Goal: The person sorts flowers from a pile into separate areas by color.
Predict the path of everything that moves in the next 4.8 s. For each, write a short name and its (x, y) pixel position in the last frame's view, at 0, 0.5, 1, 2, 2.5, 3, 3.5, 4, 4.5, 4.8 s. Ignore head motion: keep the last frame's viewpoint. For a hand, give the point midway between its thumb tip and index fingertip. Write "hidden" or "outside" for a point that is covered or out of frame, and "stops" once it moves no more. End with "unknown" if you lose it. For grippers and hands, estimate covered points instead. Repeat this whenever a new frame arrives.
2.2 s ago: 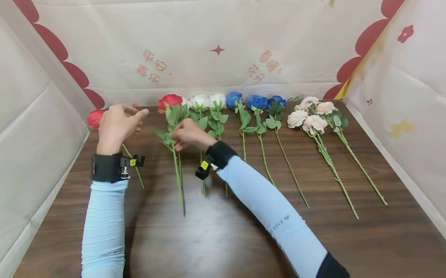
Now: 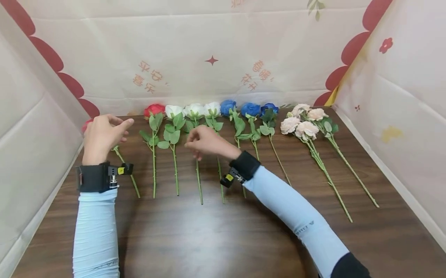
red rose: (116, 150) (116, 150) (118, 148) (117, 143) (119, 152) (118, 154) (121, 140) (172, 141) (216, 145) (221, 147)
left hand: (135, 122) (131, 130) (121, 151) (118, 142) (123, 152) (121, 153) (126, 141) (178, 136) (221, 143) (227, 145)
right hand: (193, 146) (229, 140) (230, 139) (231, 140) (231, 139) (231, 140) (232, 139) (230, 141) (223, 140) (228, 141)

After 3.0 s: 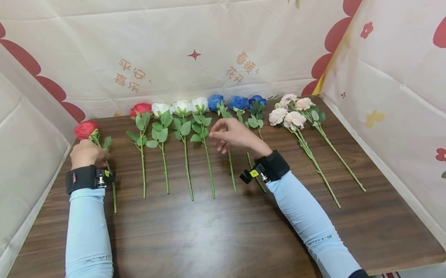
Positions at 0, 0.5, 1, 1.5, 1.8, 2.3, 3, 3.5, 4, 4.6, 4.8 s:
red rose: (104, 156) (105, 142) (156, 139) (201, 140) (206, 142) (209, 141) (223, 135) (185, 155) (120, 154) (113, 155) (111, 154)
left hand: (108, 155) (111, 142) (164, 134) (207, 138) (212, 141) (213, 137) (188, 133) (119, 118) (69, 114) stops
right hand: (217, 135) (219, 134) (217, 136) (210, 136) (214, 136) (216, 132) (228, 127) (190, 147) (128, 146) (125, 146) (123, 147)

